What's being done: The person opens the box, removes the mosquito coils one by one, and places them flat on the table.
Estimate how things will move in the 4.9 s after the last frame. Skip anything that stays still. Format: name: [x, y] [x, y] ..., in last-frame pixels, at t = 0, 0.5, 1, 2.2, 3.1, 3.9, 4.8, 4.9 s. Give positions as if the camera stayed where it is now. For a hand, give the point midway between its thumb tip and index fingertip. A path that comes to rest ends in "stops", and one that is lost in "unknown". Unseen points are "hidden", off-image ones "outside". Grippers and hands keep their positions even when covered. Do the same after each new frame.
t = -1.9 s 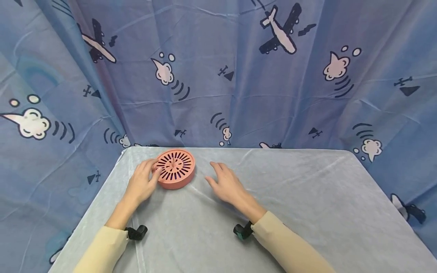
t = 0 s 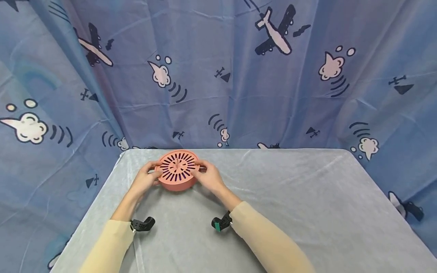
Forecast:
round salmon-pink box base: [178, 173] [193, 173] [210, 176] [238, 195] stops
slotted salmon-pink lid: [178, 167] [192, 167] [210, 170] [237, 189] [237, 190] [236, 190] [247, 186] [251, 186]
left hand: [170, 166] [184, 166] [200, 169] [229, 190] stops
right hand: [200, 166] [217, 166] [234, 169] [262, 192] [259, 180] [242, 184] [251, 180] [255, 179]

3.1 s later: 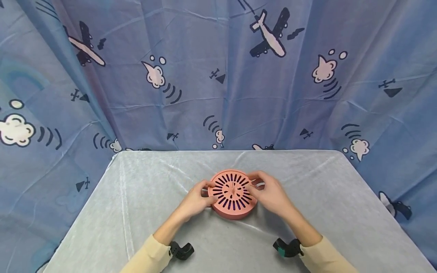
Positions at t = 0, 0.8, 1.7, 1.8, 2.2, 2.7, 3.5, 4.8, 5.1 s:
slotted salmon-pink lid: [232, 192] [231, 192] [243, 188] [246, 187] [264, 183] [274, 170] [267, 168] stops
right hand: [254, 181] [237, 186] [247, 181] [250, 181] [267, 175] [280, 162] [274, 160] [260, 161] [249, 170]

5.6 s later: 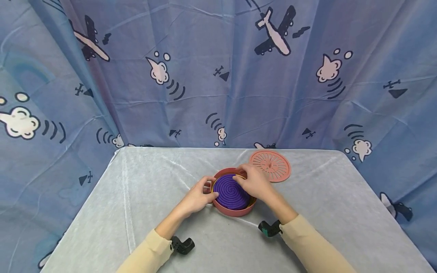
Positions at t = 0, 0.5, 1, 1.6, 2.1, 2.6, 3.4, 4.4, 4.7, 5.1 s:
purple mosquito coil: [232, 192] [232, 192] [231, 192] [234, 191] [234, 190] [249, 184] [299, 177] [311, 184] stops
right hand: [242, 174] [238, 177] [240, 176] [246, 179] [247, 179] [261, 171] [309, 163] [324, 172] [328, 174] [320, 170]

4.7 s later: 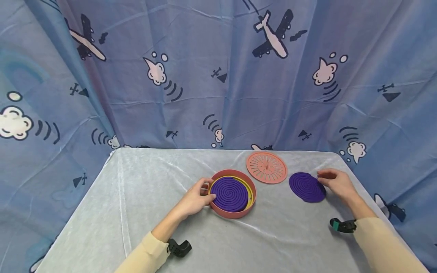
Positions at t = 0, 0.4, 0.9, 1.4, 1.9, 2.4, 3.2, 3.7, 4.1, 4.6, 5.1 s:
purple mosquito coil: [229, 195] [229, 195] [229, 195] [229, 195] [229, 195] [229, 194] [230, 193] [233, 193] [233, 193] [238, 189] [260, 188]
right hand: [324, 175] [316, 172] [287, 171] [261, 175] [243, 178] [234, 179] [235, 179] [240, 179] [240, 181] [248, 175] [269, 175]

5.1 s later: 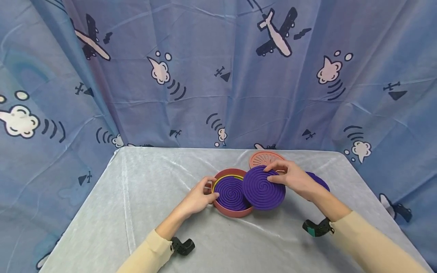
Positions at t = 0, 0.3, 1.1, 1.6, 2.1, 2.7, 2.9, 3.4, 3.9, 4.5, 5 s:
purple mosquito coil: [264, 187] [280, 188] [331, 187] [344, 197] [355, 207] stops
right hand: [273, 174] [289, 174] [339, 175] unknown

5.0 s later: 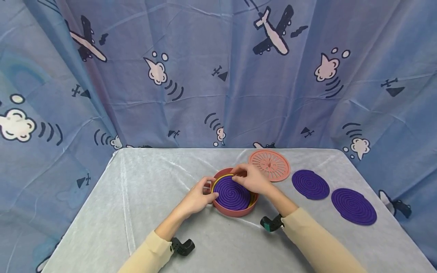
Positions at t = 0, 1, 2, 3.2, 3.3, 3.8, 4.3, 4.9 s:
purple mosquito coil: [232, 193] [233, 193] [235, 191] [288, 198] [294, 202] [312, 214] [315, 219] [315, 219]
right hand: [239, 175] [236, 177] [240, 179] [294, 184] [300, 188] [318, 201] [336, 207] [325, 201]

